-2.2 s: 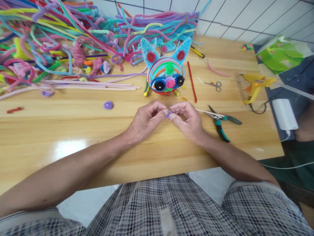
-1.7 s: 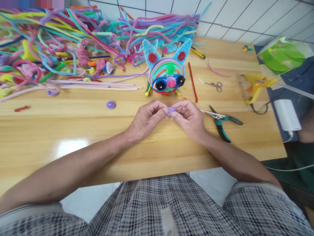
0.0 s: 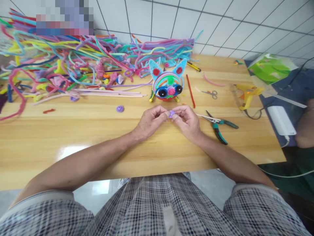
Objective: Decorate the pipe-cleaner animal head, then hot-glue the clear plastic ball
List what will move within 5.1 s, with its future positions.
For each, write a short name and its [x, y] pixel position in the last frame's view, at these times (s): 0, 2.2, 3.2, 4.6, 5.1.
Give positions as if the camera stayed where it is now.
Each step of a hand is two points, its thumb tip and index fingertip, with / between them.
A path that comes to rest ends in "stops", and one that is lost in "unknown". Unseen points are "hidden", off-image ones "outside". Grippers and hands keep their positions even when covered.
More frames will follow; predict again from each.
purple pipe-cleaner coil: [172, 114] [167, 108] [159, 79] [158, 77] [158, 77]
yellow hot glue gun: [249, 91] [260, 83] [215, 41] [199, 52] [198, 55]
left hand: [174, 112]/[166, 119] [173, 108]/[165, 110] [162, 76]/[156, 82] [161, 72]/[156, 77] [161, 73]/[156, 77]
right hand: [172, 115]/[172, 112] [241, 90]/[246, 90] [201, 73]/[197, 79] [189, 80]/[195, 85] [191, 80]/[194, 86]

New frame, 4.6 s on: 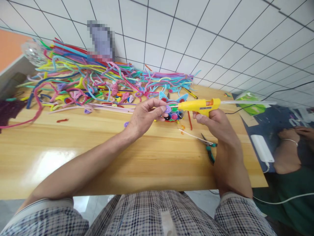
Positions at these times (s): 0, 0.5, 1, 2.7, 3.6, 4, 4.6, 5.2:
purple pipe-cleaner coil: [168, 109] [168, 109] [168, 109] [154, 101] [157, 104] [158, 106] stops
yellow hot glue gun: [200, 106] [200, 105] [199, 106] hidden [227, 120] stops
left hand: [172, 108]/[166, 108] [171, 109]/[166, 108] [171, 109]/[166, 108] [159, 102]/[151, 99] [157, 105]/[154, 104] [158, 107]/[156, 106] [158, 107]/[158, 107] [159, 107]/[158, 107]

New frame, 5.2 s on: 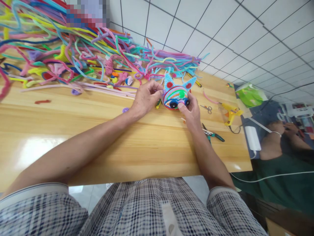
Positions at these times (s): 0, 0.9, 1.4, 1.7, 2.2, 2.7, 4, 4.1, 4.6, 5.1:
purple pipe-cleaner coil: [126, 110] [126, 110] [126, 110] [126, 110] [126, 110] [126, 110] [124, 108] [124, 108] [119, 114] [177, 129]
left hand: [162, 92]/[162, 92] [163, 93]/[161, 91] [167, 91]/[161, 97] [166, 91]/[161, 97] [165, 91]/[161, 97] [164, 92]/[162, 97] [130, 109]/[128, 105] [128, 112]/[127, 110] [121, 115]/[118, 113] [179, 132]/[166, 125]
right hand: [178, 103]/[183, 90] [177, 104]/[183, 92] [177, 105]/[183, 92] [176, 105]/[182, 92] [175, 105]/[182, 92] [175, 105]/[182, 92] [182, 102]/[191, 90] [183, 102]/[192, 90] [193, 106]/[198, 93] [181, 129]/[179, 121]

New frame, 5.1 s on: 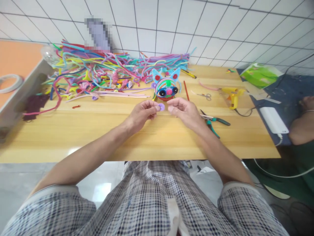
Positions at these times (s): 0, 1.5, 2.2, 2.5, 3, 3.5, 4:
purple pipe-cleaner coil: [161, 107] [182, 107] stops
yellow hot glue gun: [233, 92] [232, 87] [207, 97] stops
left hand: [165, 110]/[157, 109] [186, 110]/[180, 111] [185, 107]/[181, 109] stops
right hand: [166, 108]/[167, 104] [224, 94]/[224, 93] [202, 105]/[204, 107] [202, 106]/[206, 109] stops

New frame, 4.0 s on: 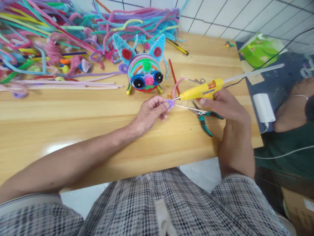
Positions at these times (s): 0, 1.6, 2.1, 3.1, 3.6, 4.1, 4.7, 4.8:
yellow hot glue gun: [203, 90] [202, 90] [202, 89] [233, 84] [244, 81] stops
left hand: [171, 104]/[169, 107] [173, 102]/[168, 106] [172, 103]/[168, 107] [173, 105]/[168, 107] [175, 106]/[169, 105] [178, 107]/[170, 108] [178, 110]/[172, 110] [179, 110]/[173, 109]

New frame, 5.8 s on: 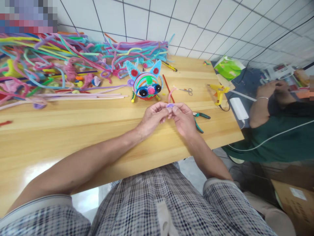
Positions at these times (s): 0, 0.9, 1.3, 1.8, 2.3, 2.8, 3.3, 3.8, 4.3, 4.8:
purple pipe-cleaner coil: [170, 106] [167, 78] [164, 78] [162, 80] stops
left hand: [175, 109]/[170, 111] [144, 75]/[123, 64] [142, 85]/[133, 75] [142, 86]/[137, 83] [142, 86]/[136, 82] [142, 85]/[137, 84] stops
right hand: [173, 107]/[171, 109] [165, 76]/[168, 80] [163, 78]/[164, 81] [162, 79]/[163, 82] [161, 80]/[161, 82] [161, 80]/[161, 83] [161, 81]/[160, 83] [159, 78]/[160, 80] [160, 81]/[159, 84] [159, 80]/[159, 83]

